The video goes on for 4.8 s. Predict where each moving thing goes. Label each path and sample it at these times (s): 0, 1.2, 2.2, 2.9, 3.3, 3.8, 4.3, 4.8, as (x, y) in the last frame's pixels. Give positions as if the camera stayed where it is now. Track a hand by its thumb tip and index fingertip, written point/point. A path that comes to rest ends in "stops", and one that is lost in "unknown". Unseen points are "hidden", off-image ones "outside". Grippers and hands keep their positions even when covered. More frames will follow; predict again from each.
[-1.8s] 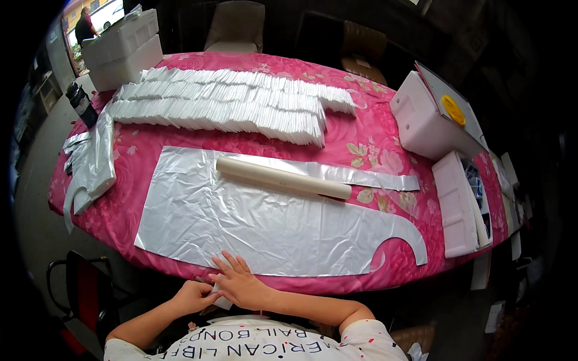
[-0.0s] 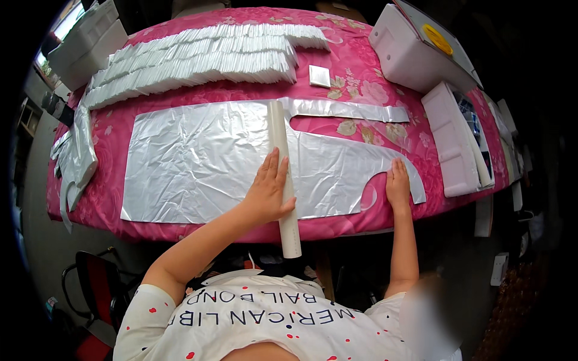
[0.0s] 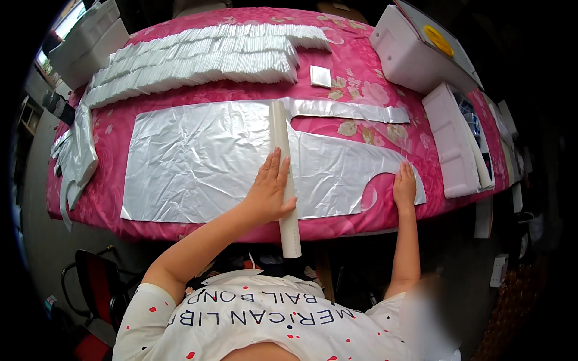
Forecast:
cream plastic tube: (284, 179) (284, 179) (282, 180) (282, 180) (281, 180) (266, 183) (173, 180) (147, 174)
white plastic apron: (248, 162) (234, 164) (234, 156) (224, 159) (214, 160) (212, 157) (168, 168) (150, 165)
left hand: (292, 199)/(285, 157) (189, 162)/(201, 150) (272, 190)/(272, 163) (275, 191)/(273, 162) (248, 119)/(252, 114) (218, 112)/(233, 116) (130, 207)/(136, 198) (158, 232)/(138, 217)
right hand: (398, 172)/(402, 162) (282, 241)/(294, 243) (300, 104)/(291, 104) (170, 163)/(177, 143) (273, 182)/(273, 159) (251, 193)/(244, 166) (170, 194)/(160, 175) (134, 170)/(148, 140)

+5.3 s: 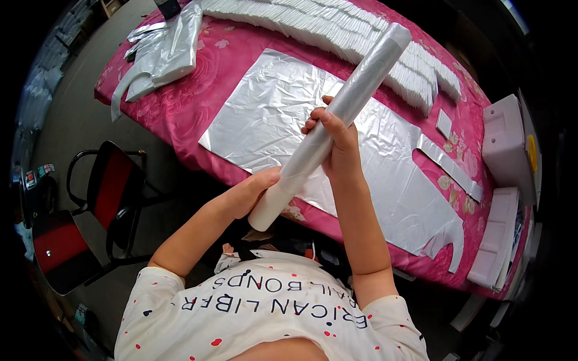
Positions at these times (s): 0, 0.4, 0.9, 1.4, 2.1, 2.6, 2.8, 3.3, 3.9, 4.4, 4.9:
cream plastic tube: (329, 128) (345, 146) (339, 167) (308, 194) (298, 204) (294, 210) (262, 221) (349, 175) (352, 164) (425, 173) (369, 194)
white plastic apron: (341, 110) (363, 132) (357, 152) (329, 183) (318, 193) (381, 178) (387, 180) (361, 171) (356, 182) (362, 174) (361, 176)
left hand: (283, 173)/(301, 175) (308, 213)/(305, 177) (315, 225)/(327, 207) (287, 217)/(283, 225) (273, 233)/(271, 232) (240, 239)/(242, 239) (228, 234)/(231, 229) (340, 199)/(356, 180) (327, 253)/(344, 220) (326, 252)/(351, 221) (318, 245)/(347, 218)
right hand: (325, 112)/(323, 98) (344, 129)/(348, 118) (352, 141)/(350, 128) (387, 137)/(376, 136) (367, 161)/(367, 166) (435, 159)/(435, 161) (440, 162)/(438, 164) (399, 137)/(398, 139) (398, 140)/(409, 124) (426, 195)/(435, 178) (388, 214)/(387, 194)

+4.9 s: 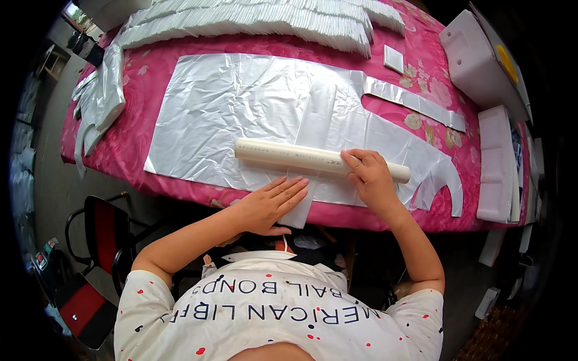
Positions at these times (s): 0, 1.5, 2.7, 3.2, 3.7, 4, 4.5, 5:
cream plastic tube: (323, 161) (331, 91) stops
white plastic apron: (309, 144) (306, 183) (312, 138) (310, 175) (307, 147) (307, 145) (317, 151) (317, 152)
left hand: (288, 230)/(307, 194) (293, 189)/(307, 160) (296, 164)/(300, 158) (295, 206)/(308, 182) (297, 154)/(283, 127) (293, 149)/(286, 117) (327, 172)/(313, 129) (330, 177)/(311, 126)
right hand: (354, 175)/(343, 154) (322, 177)/(316, 167) (326, 152)/(320, 135) (324, 185)/(315, 179) (319, 149)/(323, 158) (318, 146)/(325, 159) (319, 144)/(326, 158) (326, 164)/(332, 159)

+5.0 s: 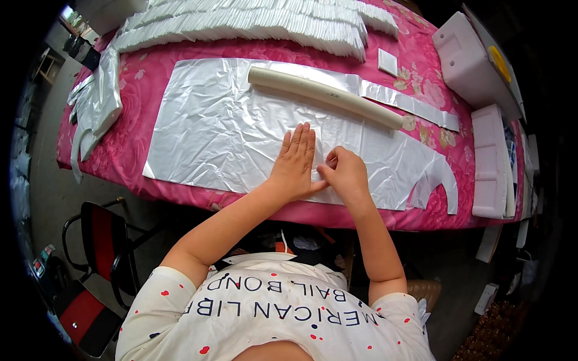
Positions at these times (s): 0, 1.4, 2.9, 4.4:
cream plastic tube: (329, 95) (329, 95) (310, 152) (354, 155)
white plastic apron: (317, 155) (386, 62) stops
white plastic apron: (273, 128) (273, 128) (327, 139) (295, 135)
left hand: (329, 180)/(309, 130) (248, 205)/(248, 184) (313, 183)/(310, 139) (305, 154)/(308, 153)
right hand: (324, 167)/(330, 162) (395, 68)/(391, 69) (439, 193)/(451, 183) (324, 215)/(331, 199)

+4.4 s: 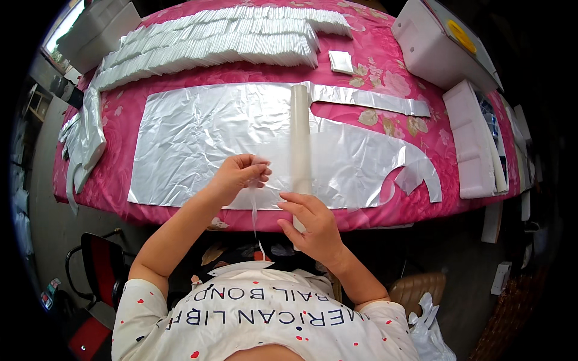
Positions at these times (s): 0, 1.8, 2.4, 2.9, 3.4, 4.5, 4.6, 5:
cream plastic tube: (301, 158) (299, 170) (299, 170) (299, 170) (293, 170) (154, 166) (155, 167) (179, 145)
white plastic apron: (253, 149) (248, 145) (237, 141) (226, 146) (223, 146) (153, 154) (154, 147) (185, 119)
left hand: (263, 165)/(268, 164) (286, 174)/(289, 146) (289, 171)/(290, 144) (286, 159)/(282, 128) (263, 98)/(279, 106) (166, 222)/(142, 204) (167, 223)/(155, 204) (171, 209)/(199, 196)
right hand: (283, 220)/(285, 204) (387, 73)/(381, 68) (184, 126)/(189, 117) (236, 176)/(234, 141) (297, 195)/(292, 167) (139, 161)/(142, 131) (141, 155)/(158, 127) (155, 142)/(165, 127)

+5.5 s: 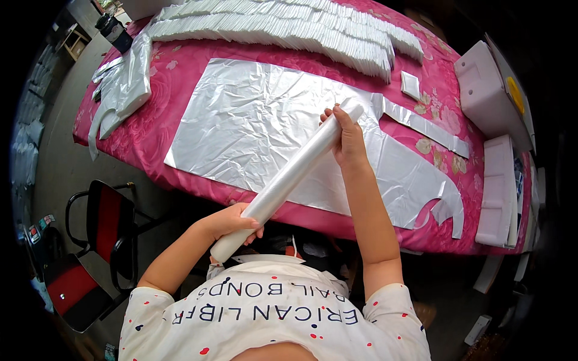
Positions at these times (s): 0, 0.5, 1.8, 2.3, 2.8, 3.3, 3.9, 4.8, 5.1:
cream plastic tube: (289, 179) (273, 191) (319, 159) (319, 159) (399, 140) (328, 147) (340, 108) stops
white plastic apron: (303, 164) (287, 173) (331, 144) (327, 146) (330, 149) (323, 167) (312, 198) (328, 146) (328, 147)
left hand: (261, 227)/(272, 218) (238, 231)/(258, 233) (296, 201)/(314, 183) (310, 238)/(320, 198) (313, 237)/(327, 196) (307, 228)/(323, 210) (290, 225)/(311, 217) (319, 189)/(318, 150) (318, 202)/(321, 163)
right hand: (335, 108)/(336, 107) (331, 123)/(330, 129) (364, 105)/(363, 109) (353, 133)/(359, 114) (402, 167)/(409, 150) (346, 157)/(341, 137) (328, 204)/(314, 181) (332, 161)/(332, 169) (330, 171)/(339, 160)

